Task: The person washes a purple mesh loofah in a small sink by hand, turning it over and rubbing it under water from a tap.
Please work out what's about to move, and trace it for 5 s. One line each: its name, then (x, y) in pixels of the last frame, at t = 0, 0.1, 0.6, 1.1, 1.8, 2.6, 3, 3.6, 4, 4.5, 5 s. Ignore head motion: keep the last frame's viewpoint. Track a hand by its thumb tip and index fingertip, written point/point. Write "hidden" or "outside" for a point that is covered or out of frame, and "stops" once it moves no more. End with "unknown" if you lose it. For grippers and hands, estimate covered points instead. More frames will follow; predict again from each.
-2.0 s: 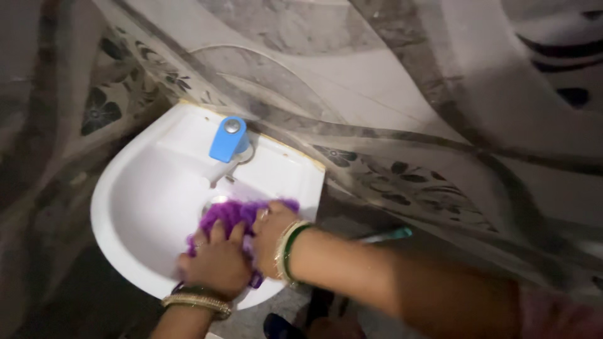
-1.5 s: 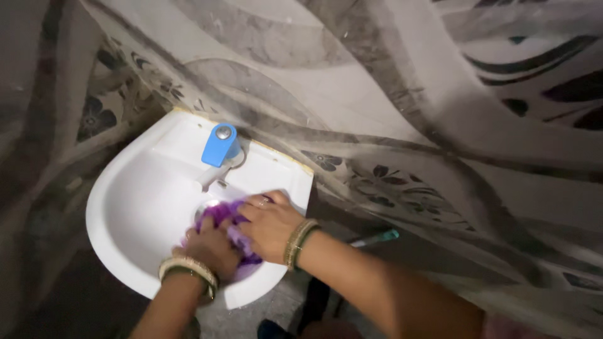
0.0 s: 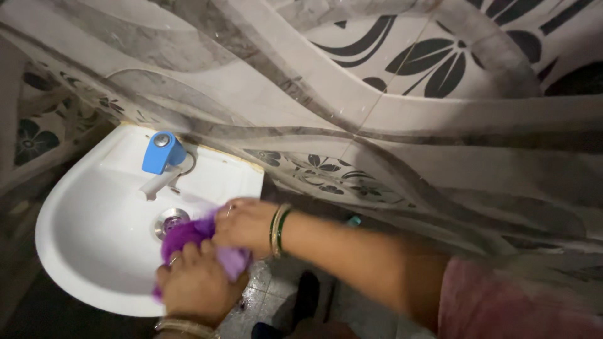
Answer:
purple mesh loofah: (200, 245) (206, 244) (167, 251) (144, 256) (212, 247) (113, 247) (101, 241) (109, 213) (150, 211) (150, 221) (167, 227)
left hand: (247, 271)/(207, 252) (262, 253)/(212, 237) (153, 308)/(158, 260) (140, 311)/(145, 258) (264, 256)/(237, 247) (105, 311)/(114, 257) (114, 280)/(98, 260) (134, 239)/(119, 226) (180, 235)/(154, 208) (170, 270)/(156, 225) (202, 254)/(194, 223)
right hand: (246, 259)/(228, 245) (247, 239)/(227, 235) (178, 301)/(187, 278) (163, 312)/(162, 293) (265, 249)/(239, 236) (105, 315)/(124, 274) (97, 303)/(124, 272) (162, 258)/(151, 217) (192, 266)/(179, 224) (200, 262)/(196, 239) (193, 246)/(197, 225)

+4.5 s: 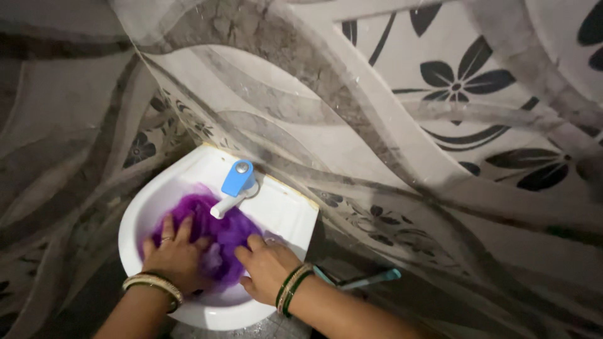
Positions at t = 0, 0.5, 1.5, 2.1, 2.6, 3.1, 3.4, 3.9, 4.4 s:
purple mesh loofah: (209, 235) (222, 244) (226, 244) (222, 240) (209, 225) (215, 235) (207, 237) (216, 234) (221, 238)
left hand: (218, 284)/(211, 239) (246, 274)/(241, 243) (224, 281)/(228, 253) (235, 274)/(236, 248) (227, 245)/(222, 225) (228, 255)/(226, 236) (223, 255)/(223, 238) (246, 257)/(233, 240) (253, 257)/(239, 231)
right hand: (246, 283)/(245, 259) (244, 267)/(249, 248) (247, 268)/(251, 260) stops

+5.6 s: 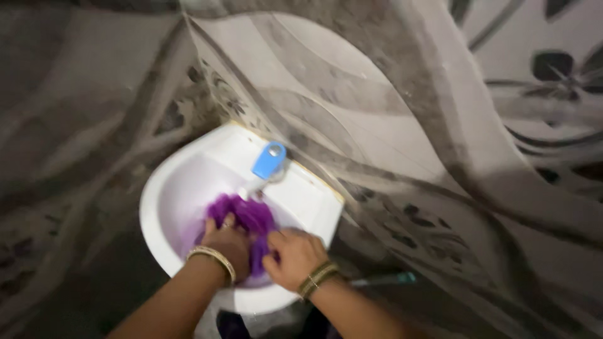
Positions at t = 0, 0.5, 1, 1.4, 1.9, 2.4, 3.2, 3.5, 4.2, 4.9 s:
purple mesh loofah: (240, 228) (215, 214) (222, 230) (222, 230) (222, 230) (222, 230) (222, 230) (222, 230) (224, 221) (193, 214)
blue tap handle: (269, 160) (269, 160) (269, 160) (255, 155) (260, 158) (257, 154) (259, 150) (256, 159) stops
left hand: (245, 264)/(251, 238) (243, 254)/(241, 214) (226, 209)/(230, 203) (229, 186)/(243, 190) (238, 184)/(252, 188) (240, 195)/(252, 197) (204, 179)/(202, 181) (211, 178)/(229, 193) (220, 259)/(234, 199) (199, 223)/(214, 190)
right hand: (269, 256)/(275, 249) (260, 250)/(267, 245) (248, 191)/(270, 152) (240, 164)/(263, 136) (252, 176)/(256, 142) (248, 173)/(248, 139) (266, 144)/(278, 148) (207, 190)/(203, 189) (221, 260)/(234, 217) (223, 233)/(223, 203)

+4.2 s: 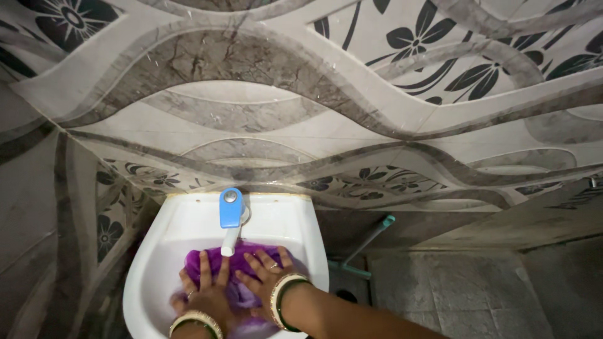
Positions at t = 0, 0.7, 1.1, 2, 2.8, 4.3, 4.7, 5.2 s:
purple mesh loofah: (236, 281) (219, 289) (211, 243) (296, 238) (244, 310) (306, 225) (311, 283) (280, 294)
left hand: (251, 316)/(226, 258) (220, 297)/(215, 259) (225, 252)/(198, 197) (317, 257)/(274, 231) outside/(220, 305) (328, 253)/(321, 222) (309, 330)/(304, 280) (254, 287)/(213, 257)
right hand: (252, 315)/(238, 272) (248, 288)/(231, 264) (223, 248)/(202, 213) (310, 253)/(291, 235) outside/(253, 316) (315, 219)/(292, 231) (312, 273)/(324, 246) (275, 258)/(259, 254)

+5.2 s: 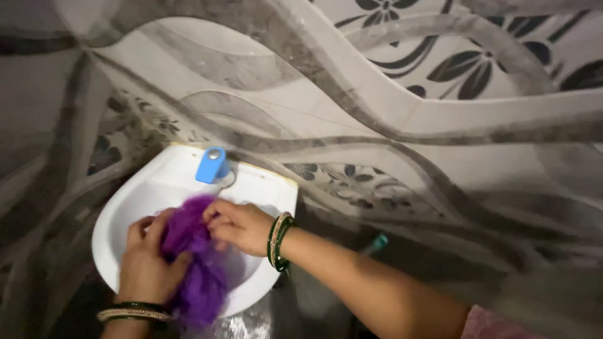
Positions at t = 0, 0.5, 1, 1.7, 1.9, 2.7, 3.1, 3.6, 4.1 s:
purple mesh loofah: (193, 254) (209, 240) (214, 241) (170, 295) (177, 295) (139, 288) (208, 296) (206, 290) (130, 279)
left hand: (189, 247)/(164, 203) (199, 243)/(170, 219) (230, 244)/(185, 208) (210, 280)/(132, 314) (179, 279)/(159, 284) (143, 261)/(144, 264) (192, 289)/(193, 282) (187, 281)/(175, 290) (150, 252)/(142, 255)
right hand: (219, 227)/(210, 219) (238, 237)/(232, 219) (239, 231)/(237, 216) (231, 229)/(236, 219) (231, 229)/(237, 220) (233, 225)/(237, 217) (230, 222)/(233, 217) (232, 221)/(236, 216) (230, 221)/(239, 218)

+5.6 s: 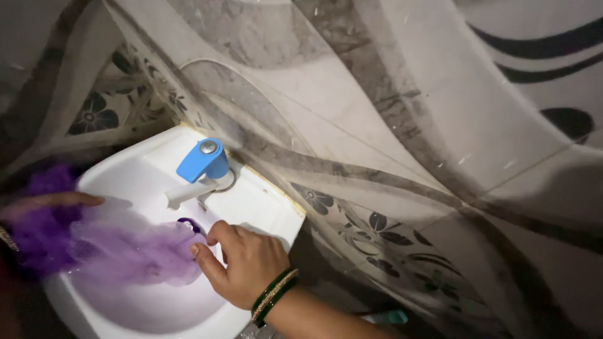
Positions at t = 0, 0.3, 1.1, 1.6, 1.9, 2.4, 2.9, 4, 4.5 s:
purple mesh loofah: (89, 240) (100, 241) (120, 291) (120, 199) (137, 175) (114, 200) (119, 257) (235, 260) (181, 291)
left hand: (109, 210)/(95, 212) (100, 214)/(83, 217) (120, 282)/(88, 289) (160, 165)/(135, 136) (169, 171)/(168, 127) (146, 172)/(122, 141) (133, 247)/(60, 229) (270, 270)/(252, 254) outside/(176, 300)
right hand: (194, 248)/(215, 244) (199, 246)/(218, 242) (196, 252)/(216, 246) (184, 255)/(210, 250) (178, 251)/(207, 245) (186, 250)/(208, 246) (203, 245)/(225, 234) (307, 271)/(270, 239) (219, 335)/(207, 310)

